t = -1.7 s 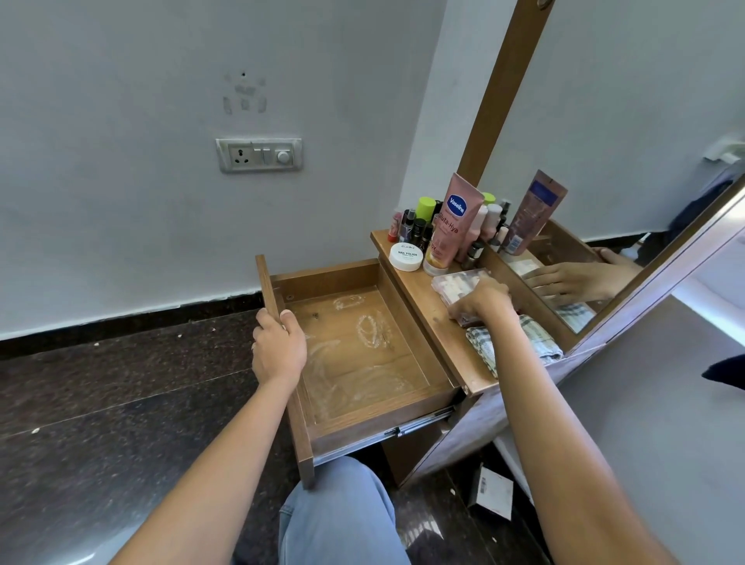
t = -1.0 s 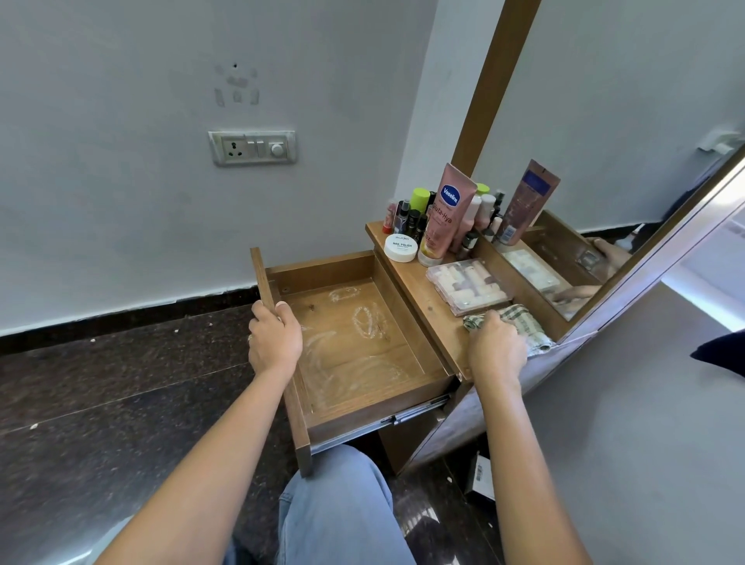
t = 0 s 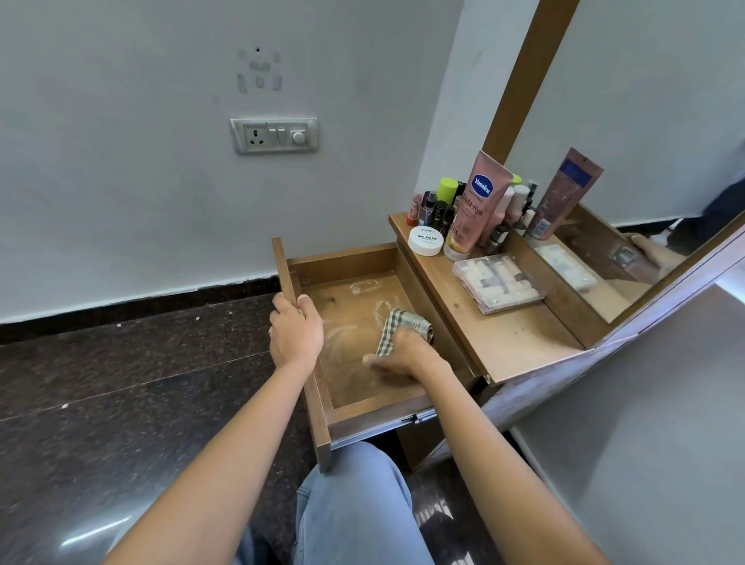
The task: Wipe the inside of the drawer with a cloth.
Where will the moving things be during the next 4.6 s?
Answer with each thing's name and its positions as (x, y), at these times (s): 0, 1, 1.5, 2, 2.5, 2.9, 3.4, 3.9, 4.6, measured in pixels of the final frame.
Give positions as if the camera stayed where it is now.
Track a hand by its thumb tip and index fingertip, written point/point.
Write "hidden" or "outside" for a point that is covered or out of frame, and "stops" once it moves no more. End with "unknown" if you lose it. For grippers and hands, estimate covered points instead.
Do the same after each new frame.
checkered cloth: (403, 328) (378, 302) (387, 294) (357, 301) (383, 284) (346, 307) (364, 286) (336, 306) (334, 295)
right hand: (366, 357)/(397, 329) (366, 316)/(376, 294) (374, 314)/(390, 283) (353, 317)/(355, 295) (368, 300)/(376, 273) (344, 325)/(338, 300) (346, 300)/(356, 276) (326, 328)/(316, 306) (330, 316)/(319, 293)

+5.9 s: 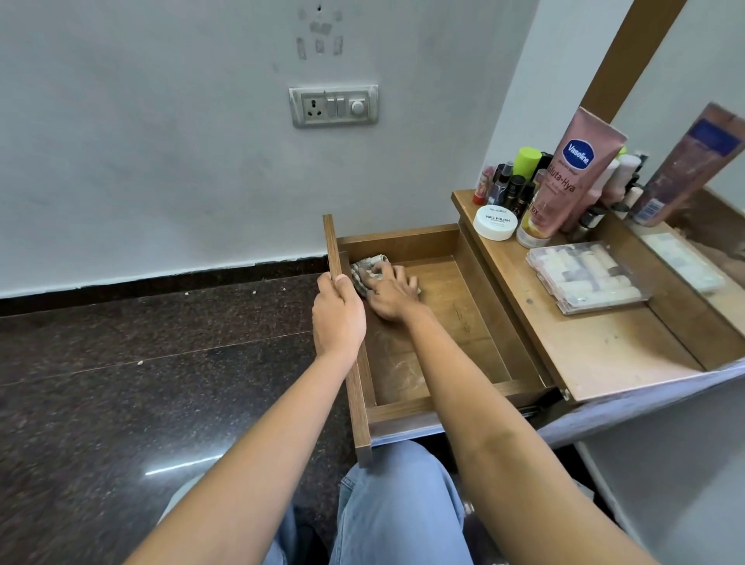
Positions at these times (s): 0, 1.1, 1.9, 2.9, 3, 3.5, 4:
checkered cloth: (371, 273) (458, 296) (396, 301) (379, 333) (378, 325) (383, 359) (466, 339)
right hand: (369, 290)/(359, 272) (445, 313)/(458, 292) (388, 314)/(398, 281) (383, 316)/(386, 314) (379, 310)/(385, 307) (394, 385)/(400, 349) (464, 364)/(467, 327)

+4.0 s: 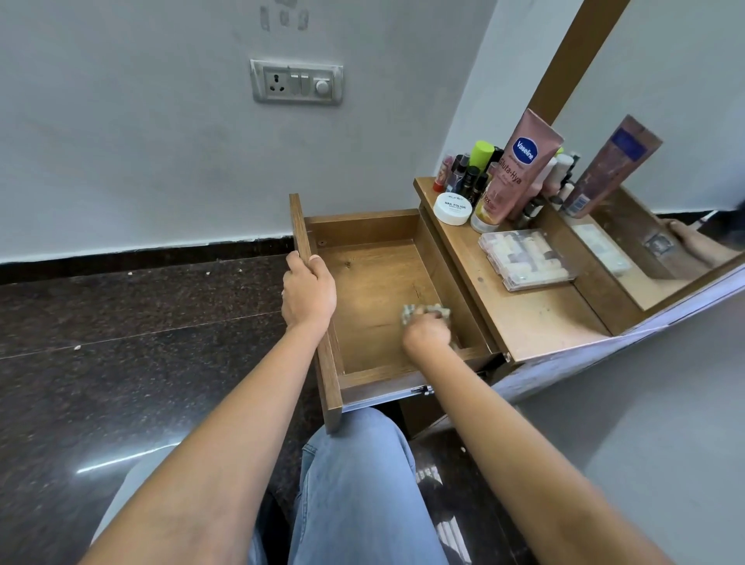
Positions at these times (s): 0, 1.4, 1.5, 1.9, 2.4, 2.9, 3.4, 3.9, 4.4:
checkered cloth: (425, 315) (420, 323) (392, 331) (349, 341) (423, 305) (399, 242) (344, 250) (332, 255) (352, 336)
right hand: (423, 337)/(426, 304) (433, 322)/(436, 320) (408, 331)/(410, 330) (358, 352)/(366, 335) (435, 313)/(440, 308) (392, 260)/(409, 243) (346, 270)/(351, 257) (327, 284)/(327, 254) (360, 363)/(348, 326)

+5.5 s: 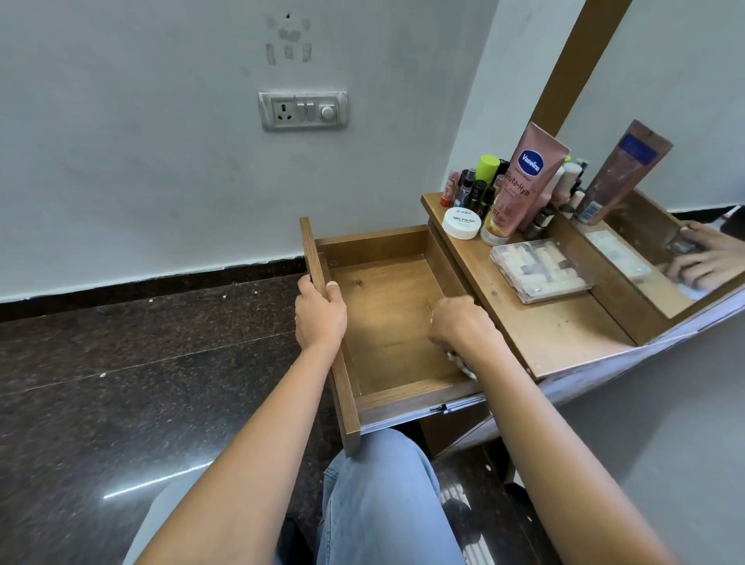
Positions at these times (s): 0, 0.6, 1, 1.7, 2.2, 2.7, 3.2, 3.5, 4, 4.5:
checkered cloth: (461, 363) (434, 264) (417, 240) (343, 291) (365, 337) (365, 382) (393, 377) (367, 391) (401, 389) (369, 395)
right hand: (444, 330)/(449, 324) (442, 290)/(456, 268) (414, 255)/(431, 222) (343, 281)/(321, 252) (354, 329)/(339, 301) (396, 382)/(357, 369) (415, 366)/(376, 367) (385, 395)/(347, 378) (419, 402)/(394, 392) (386, 402)/(357, 396)

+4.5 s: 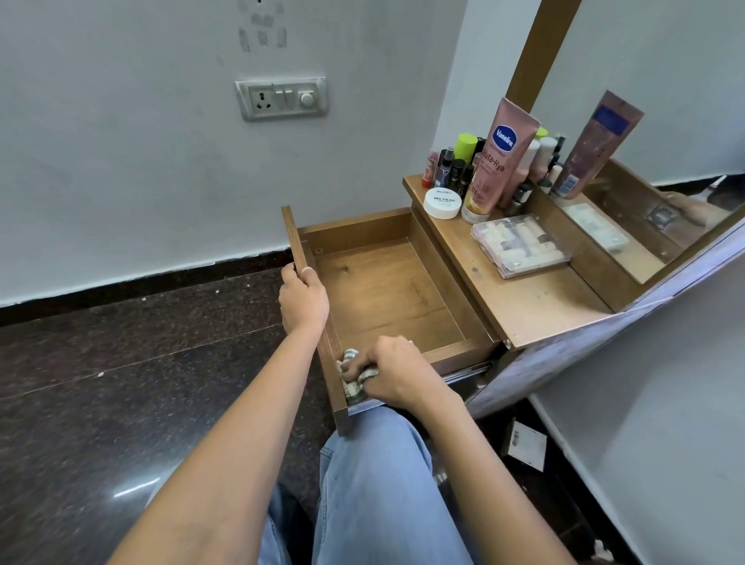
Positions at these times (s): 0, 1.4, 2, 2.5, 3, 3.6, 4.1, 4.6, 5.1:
checkered cloth: (355, 373) (362, 354) (353, 341) (360, 348) (369, 357) (338, 278) (394, 253) (390, 243) (412, 275)
right hand: (371, 379)/(344, 375) (349, 358)/(344, 341) (341, 320)/(334, 313) (347, 352)/(340, 338) (358, 369)/(361, 352) (342, 259)/(346, 249) (375, 269)/(388, 250) (381, 258)/(399, 235) (397, 298)/(415, 266)

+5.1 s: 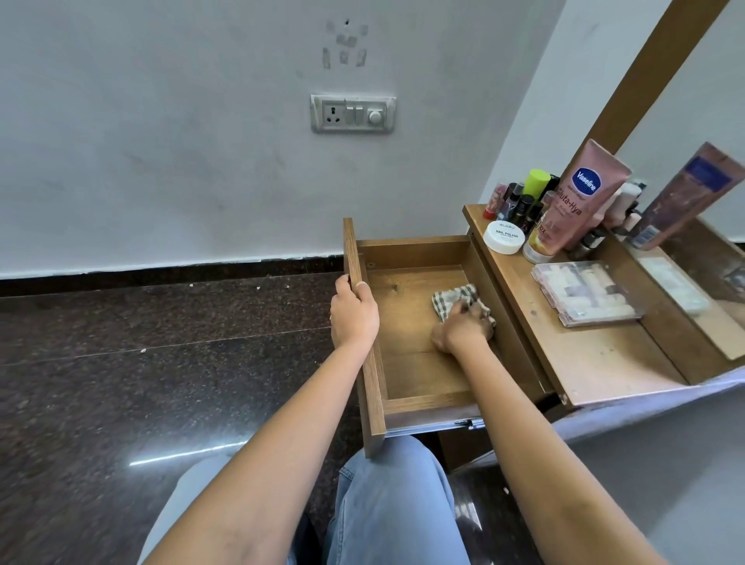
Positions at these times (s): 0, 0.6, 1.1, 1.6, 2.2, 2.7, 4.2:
checkered cloth: (461, 305) (458, 367) (397, 374) (402, 380) (425, 299) (371, 268) (375, 247)
right hand: (442, 327)/(465, 297) (452, 372)/(455, 367) (395, 371)/(399, 372) (391, 372)/(391, 386) (431, 296)/(423, 301) (372, 292)/(361, 283) (372, 281)/(362, 257)

